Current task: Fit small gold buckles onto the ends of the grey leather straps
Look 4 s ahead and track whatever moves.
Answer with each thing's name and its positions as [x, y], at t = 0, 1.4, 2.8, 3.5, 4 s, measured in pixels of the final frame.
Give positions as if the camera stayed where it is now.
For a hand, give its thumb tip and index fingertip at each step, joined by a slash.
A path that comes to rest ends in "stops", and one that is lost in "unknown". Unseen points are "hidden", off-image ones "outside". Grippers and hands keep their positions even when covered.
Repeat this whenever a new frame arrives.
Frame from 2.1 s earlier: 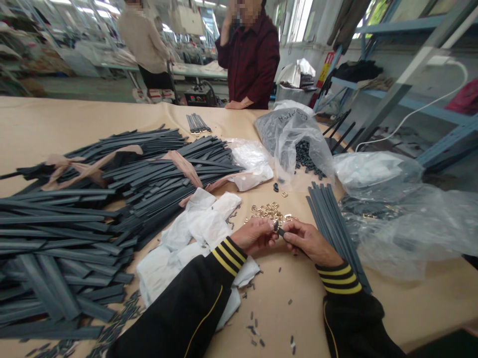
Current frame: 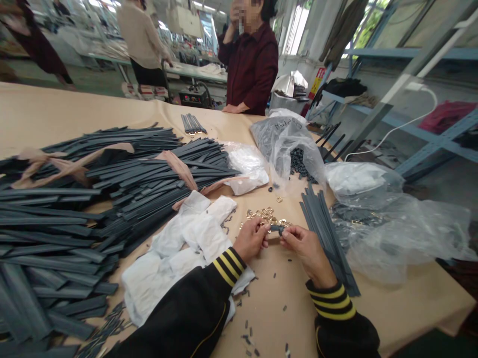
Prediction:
grey leather strap: [282, 230] [282, 234] [284, 243] [299, 245] [283, 243]
left hand: [272, 225]/[267, 232] [277, 233]/[273, 239] [281, 233]/[276, 241] [275, 226]/[269, 236] [281, 233]/[275, 239]
right hand: [282, 233]/[284, 237] [280, 237]/[280, 233] [284, 249]/[288, 258] [319, 263]/[322, 259] [285, 246]/[287, 256]

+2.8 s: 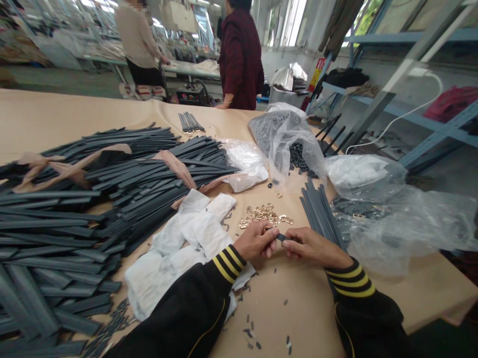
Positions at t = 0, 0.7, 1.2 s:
grey leather strap: [283, 238] [299, 239] [283, 238]
right hand: [283, 244]/[287, 253] [320, 256]/[323, 252] [284, 241]/[286, 251]

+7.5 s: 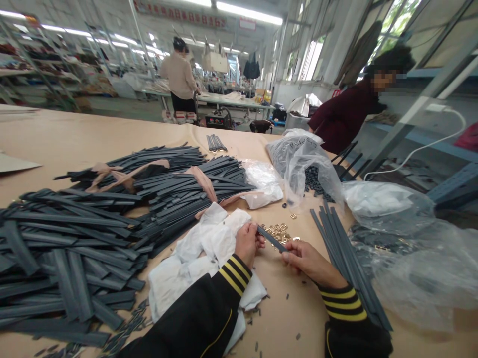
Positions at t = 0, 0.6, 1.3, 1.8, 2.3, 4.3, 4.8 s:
grey leather strap: [276, 244] [327, 245] [344, 269] [298, 270] [297, 269] [281, 244] [276, 243]
left hand: [260, 221]/[260, 229] [294, 259]/[295, 266] [287, 245]/[283, 254] [282, 238]/[278, 251] [284, 248]/[287, 248] unknown
right hand: [284, 255]/[286, 259] [344, 227]/[337, 226] [297, 254]/[293, 252] [282, 254]/[281, 254] [284, 250]/[284, 251] [287, 245]/[281, 253] unknown

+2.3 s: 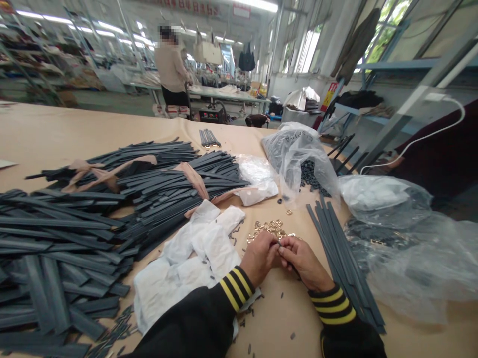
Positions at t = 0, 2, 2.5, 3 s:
grey leather strap: [291, 266] [275, 241] [270, 240] [264, 240]

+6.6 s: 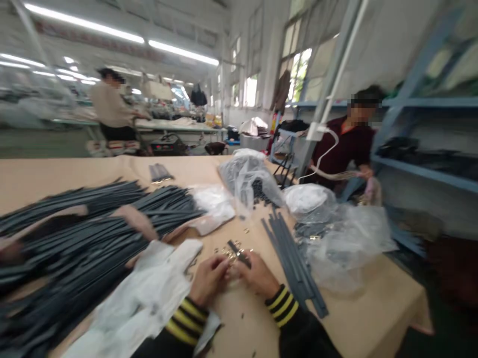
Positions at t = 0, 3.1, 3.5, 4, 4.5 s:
grey leather strap: [242, 258] hidden hidden hidden [240, 293]

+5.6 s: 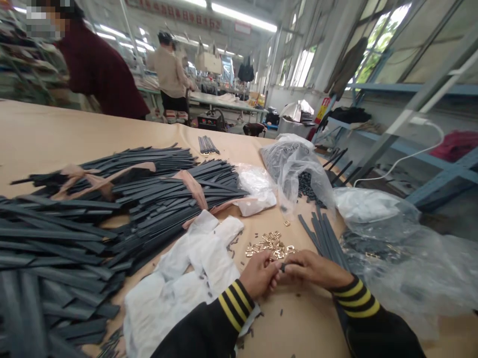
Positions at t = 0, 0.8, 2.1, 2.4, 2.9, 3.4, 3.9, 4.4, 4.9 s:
grey leather strap: [287, 266] [308, 267] [308, 278] [306, 270] [296, 267] [295, 267] [293, 269] [291, 265] [311, 263]
small grey keeper loop: hidden hidden hidden hidden [292, 264] [292, 265] [289, 267] [286, 263] [313, 260]
right hand: [288, 261]/[287, 269] [289, 213]/[286, 209] [301, 246]/[299, 248] [302, 243]/[301, 247] [294, 266]/[295, 271] [295, 266]/[295, 270] [290, 269]/[290, 265] [287, 266]/[287, 264] [303, 263]/[299, 249]

